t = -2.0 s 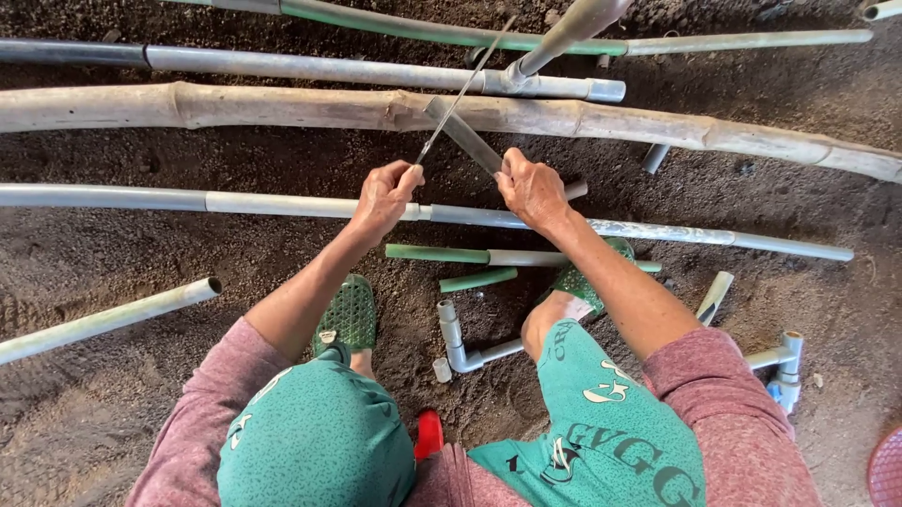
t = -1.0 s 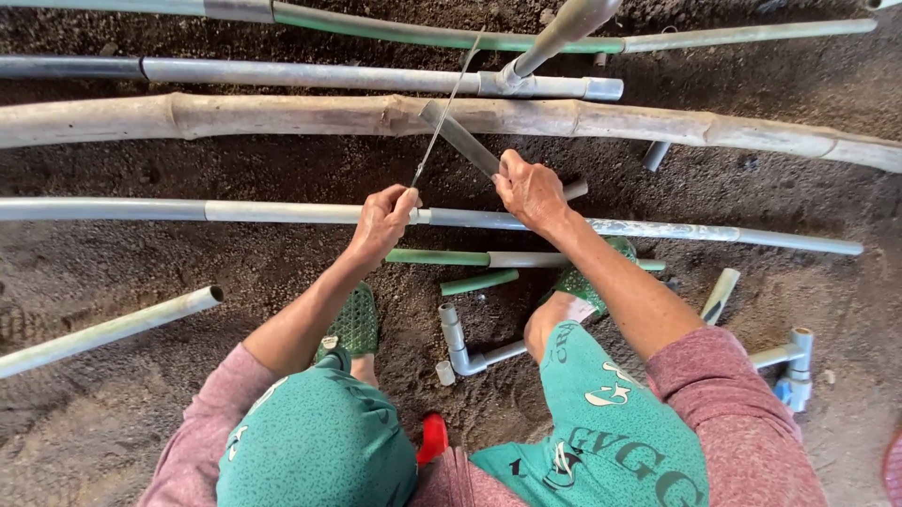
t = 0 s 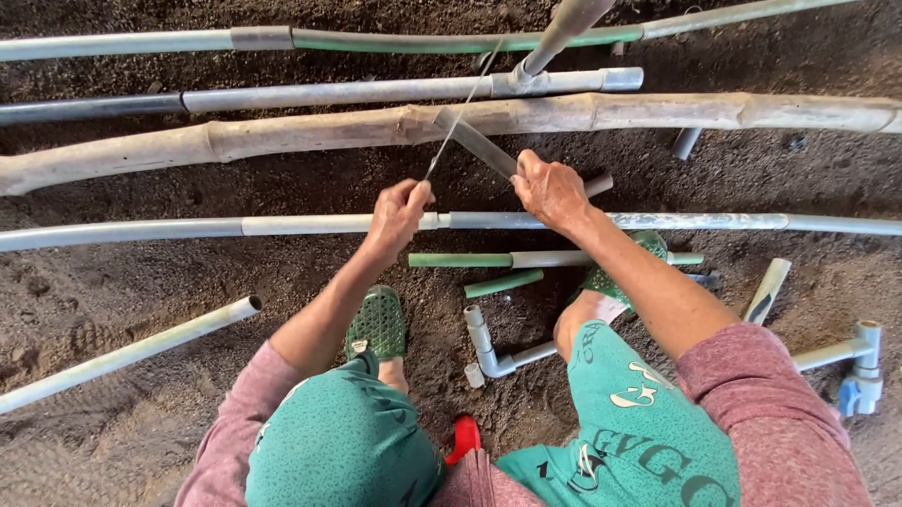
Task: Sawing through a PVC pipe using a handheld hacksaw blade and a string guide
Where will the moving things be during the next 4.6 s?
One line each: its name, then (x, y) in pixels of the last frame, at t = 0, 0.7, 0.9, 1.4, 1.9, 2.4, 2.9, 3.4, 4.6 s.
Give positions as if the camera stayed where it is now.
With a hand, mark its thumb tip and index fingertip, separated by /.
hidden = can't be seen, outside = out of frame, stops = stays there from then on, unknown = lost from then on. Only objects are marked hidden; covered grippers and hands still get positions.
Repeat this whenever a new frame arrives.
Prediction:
thin hacksaw blade: (464, 110) (458, 106) (467, 93) (466, 91) (459, 101) (459, 103) (463, 99) (464, 97) (465, 90)

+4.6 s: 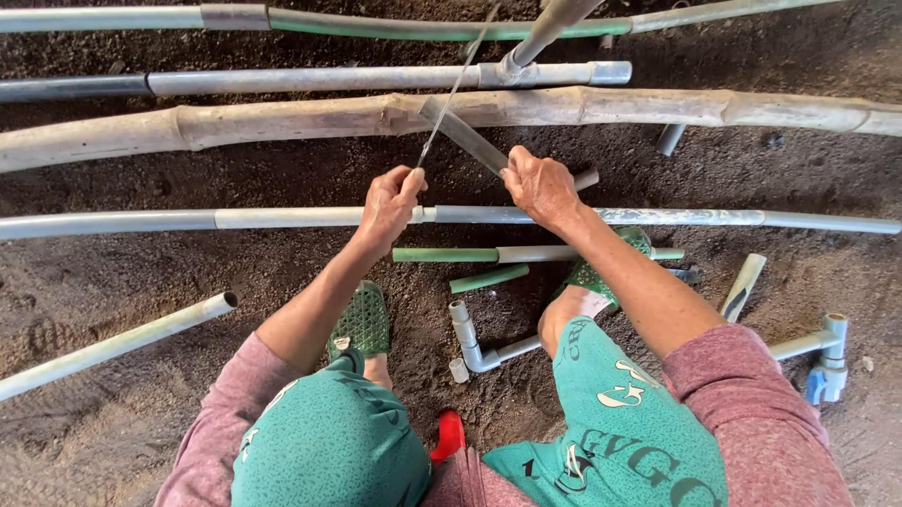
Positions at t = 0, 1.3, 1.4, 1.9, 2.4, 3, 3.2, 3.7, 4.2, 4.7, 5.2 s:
thin hacksaw blade: (457, 85) (442, 114) (446, 118) (452, 110) (444, 105) (439, 111) (443, 100) (442, 96) (437, 106) (440, 102) (448, 93)
left hand: (418, 172)/(425, 190) (424, 193)/(430, 208) (427, 199)/(433, 215) (418, 185)/(426, 203) (410, 175)/(418, 194) (419, 188)/(427, 206) (412, 175)/(419, 192) (414, 170)/(423, 187) (418, 180)/(427, 198) (417, 184)/(426, 200) (415, 169)/(425, 189)

